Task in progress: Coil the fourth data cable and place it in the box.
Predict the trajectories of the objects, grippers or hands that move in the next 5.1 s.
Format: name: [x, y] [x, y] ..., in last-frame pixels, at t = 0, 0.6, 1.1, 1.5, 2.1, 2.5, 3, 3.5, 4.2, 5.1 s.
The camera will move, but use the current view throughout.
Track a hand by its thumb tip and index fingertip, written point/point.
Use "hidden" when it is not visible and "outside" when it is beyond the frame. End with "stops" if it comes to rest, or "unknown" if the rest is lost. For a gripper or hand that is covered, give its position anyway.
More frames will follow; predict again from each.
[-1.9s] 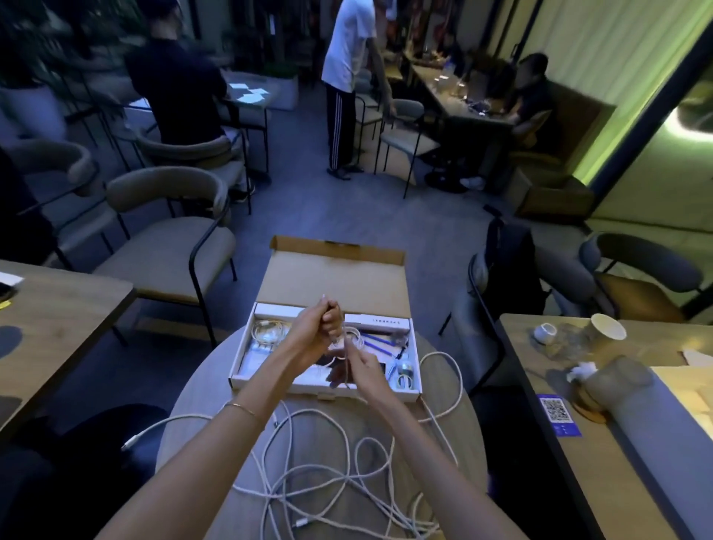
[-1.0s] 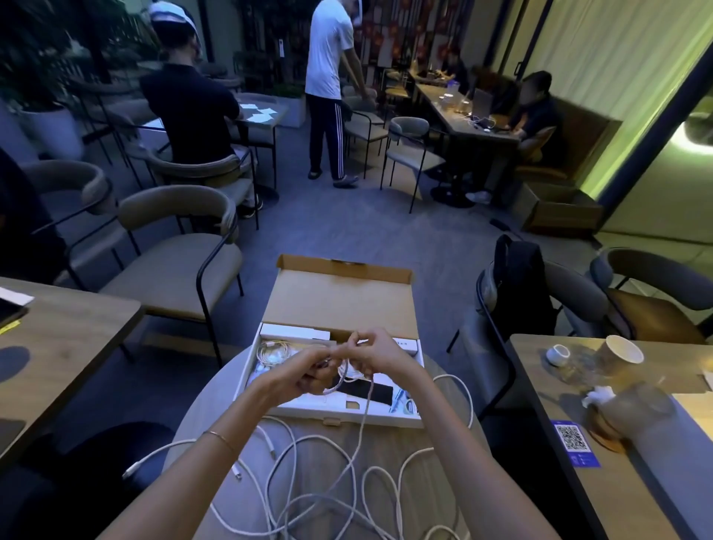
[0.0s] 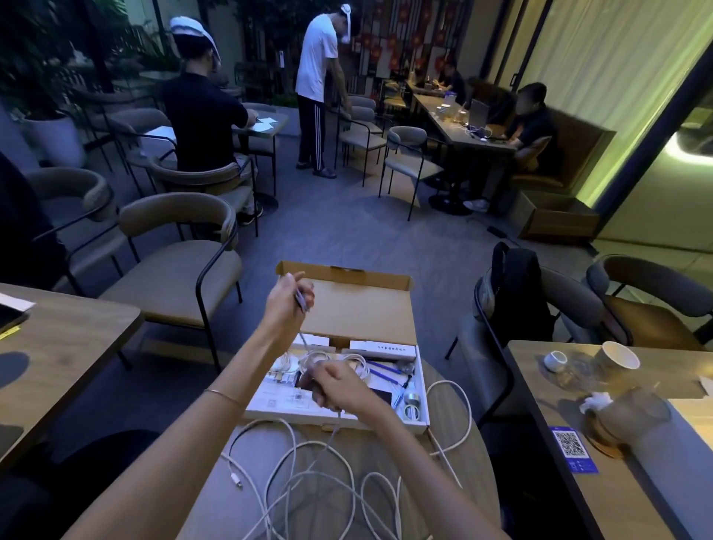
white data cable: [304, 328] [339, 376] [332, 356] [302, 327] [335, 380] [334, 380] [325, 352] [328, 378] stops
left hand: [289, 274]/[304, 277] [336, 360]/[333, 381] [331, 328]/[318, 344] [278, 278]/[295, 277] [339, 349]/[336, 376] [339, 350]/[315, 364] [315, 309]/[323, 321] [341, 357]/[338, 381] [337, 356]/[321, 393] [312, 338]/[317, 368]
right hand: [312, 359]/[305, 386] [321, 372]/[342, 361] [337, 335]/[337, 348] [322, 372]/[317, 396] [325, 373]/[341, 353] [330, 351]/[345, 356] [332, 391]/[326, 395] [335, 359]/[327, 365] [336, 350]/[323, 359] [328, 374]/[320, 367]

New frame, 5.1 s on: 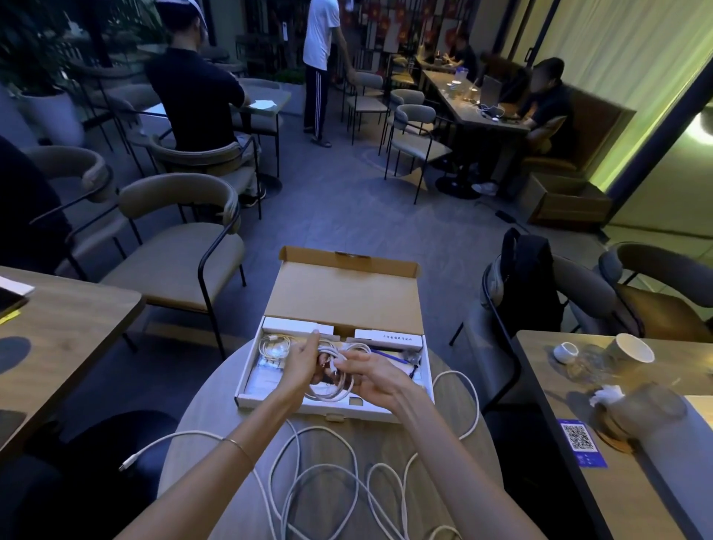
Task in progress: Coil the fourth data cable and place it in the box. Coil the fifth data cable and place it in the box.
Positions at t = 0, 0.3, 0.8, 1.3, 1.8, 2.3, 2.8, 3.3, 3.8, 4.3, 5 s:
white data cable: [330, 374] [342, 377] [392, 367] [390, 368] [396, 363] stops
grey-white data cable: [299, 468] [299, 468] [299, 468] [299, 468] [299, 468] [299, 468] [298, 488] [283, 510] [246, 479] [245, 478] [290, 458]
long white data cable: [256, 477] [256, 477] [256, 477] [256, 477] [256, 477] [256, 477] [256, 477] [256, 477] [256, 477] [256, 477] [220, 455]
left hand: [316, 329]/[321, 360] [334, 336]/[339, 365] [380, 361]/[382, 352] [372, 364]/[381, 367] [352, 367]/[364, 362] [228, 461]/[241, 460] [261, 520]/[265, 522] [241, 505]/[252, 505] [166, 524]/[180, 522] [140, 473]/[154, 453] [211, 460]/[222, 487]
right hand: [333, 367]/[324, 360] [353, 371]/[347, 352] [403, 364]/[399, 355] [408, 364]/[399, 367] [384, 365]/[375, 359] [273, 448]/[264, 449] [310, 490]/[308, 481] [269, 478]/[269, 478] [214, 485]/[219, 486] [214, 465]/[207, 473] [258, 424]/[255, 434]

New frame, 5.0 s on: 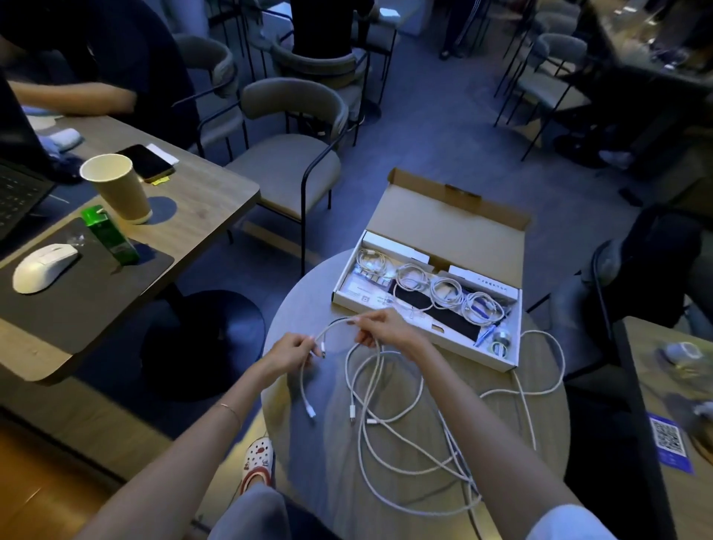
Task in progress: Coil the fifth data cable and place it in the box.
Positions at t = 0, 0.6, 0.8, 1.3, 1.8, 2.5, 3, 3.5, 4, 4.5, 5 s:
grey-white data cable: [377, 354] [358, 358] [363, 345] [397, 269] [456, 243] [413, 291] [434, 262] [412, 255] [434, 298] [437, 243] [413, 283]
long white data cable: [329, 328] [322, 346] [329, 336] [360, 346] stops
left hand: [311, 334]/[319, 356] [307, 351]/[314, 363] [310, 346]/[311, 360] [390, 211]/[405, 240] [452, 200]/[467, 214] [450, 274]/[435, 294] [459, 234]/[440, 247] [424, 193]/[437, 196] [469, 270]/[450, 294] [463, 196]/[434, 219] [447, 226]/[447, 237]
right hand: [355, 318]/[350, 325] [356, 323]/[354, 319] [355, 305]/[352, 303] [413, 239]/[413, 237] [487, 249]/[474, 247] [432, 286]/[429, 296] [471, 258]/[470, 272] [448, 283]/[433, 293] [453, 267]/[467, 288] [484, 268]/[484, 301] [433, 298]/[434, 317]

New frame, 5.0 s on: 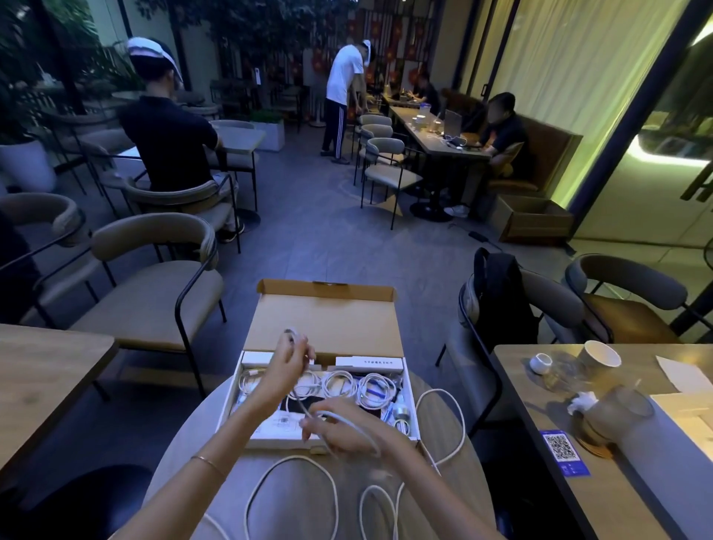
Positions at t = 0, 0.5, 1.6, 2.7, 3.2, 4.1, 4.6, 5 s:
grey-white data cable: [303, 390] [316, 424] [329, 351] [319, 412] [300, 381] [316, 377] [318, 361] [316, 362]
left hand: [302, 335]/[304, 347] [328, 403]/[309, 432] [321, 313]/[310, 344] [330, 397]/[307, 419] [305, 351]/[273, 370] [322, 352]/[321, 380] [311, 320]/[310, 342] [327, 322]/[326, 353]
right hand: [302, 417]/[308, 437] [315, 409]/[317, 432] [341, 329]/[332, 334] [317, 417]/[330, 420] [330, 378]/[325, 387] [335, 369]/[324, 355] [316, 394]/[309, 402] [307, 387]/[305, 392]

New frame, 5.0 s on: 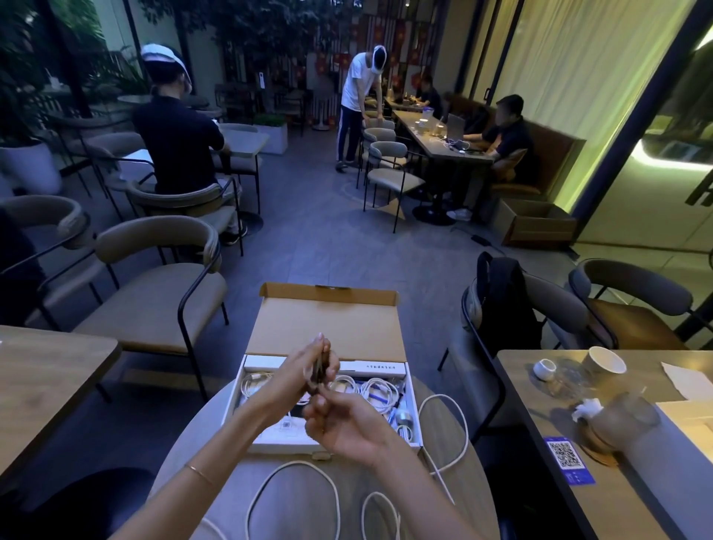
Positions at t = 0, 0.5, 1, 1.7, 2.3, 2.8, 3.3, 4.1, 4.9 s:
grey-white data cable: [319, 367] [308, 370] [324, 398] [317, 409] [311, 417] [273, 419] [263, 426] stops
long white data cable: [215, 528] [215, 528] [215, 528] [215, 528] [215, 528] [215, 528] [215, 528] [215, 528] outside
left hand: [330, 327]/[329, 358] [300, 335]/[305, 371] [330, 351]/[325, 386] [325, 363]/[334, 388] [308, 366]/[310, 397] [252, 402]/[261, 394] [263, 433]/[245, 433] [257, 441]/[252, 409] outside
right hand: [310, 393]/[308, 398] [318, 366]/[326, 344] [335, 369]/[330, 364] [326, 388]/[320, 386] [314, 403]/[314, 395] [278, 413]/[279, 406] [269, 418]/[277, 414] [278, 415]/[276, 411] outside

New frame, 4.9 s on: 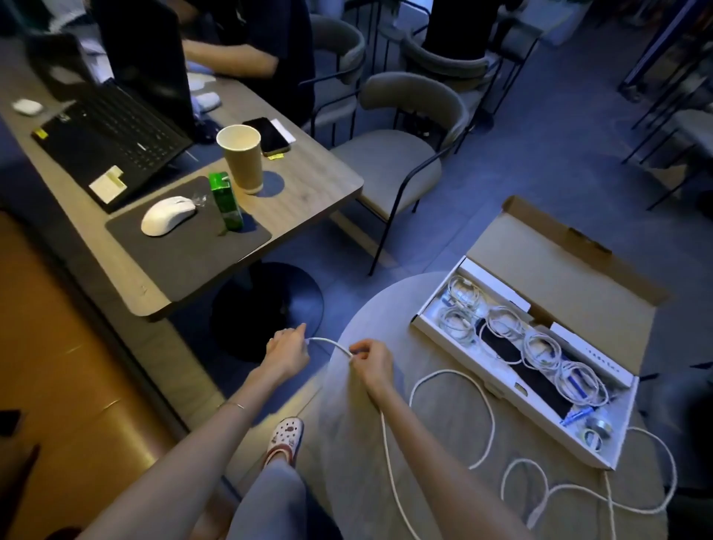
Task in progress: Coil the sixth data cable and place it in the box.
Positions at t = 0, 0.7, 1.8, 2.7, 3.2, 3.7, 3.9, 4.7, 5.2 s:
long white data cable: [373, 401] [519, 417] outside outside outside outside outside outside outside
left hand: [305, 339]/[301, 324] [414, 307]/[419, 332] [593, 371]/[597, 381] [580, 313]/[574, 327] [626, 376]/[586, 386] [660, 273]/[651, 298] [649, 234]/[672, 254] [659, 366]/[588, 379] [668, 336]/[624, 354]
right hand: [360, 358]/[349, 350] [474, 324]/[463, 314] [604, 364]/[631, 379] [545, 376]/[535, 384] [589, 378]/[609, 392] [648, 360]/[613, 365] [622, 359]/[572, 362] [645, 349]/[603, 387] [594, 362]/[579, 380]

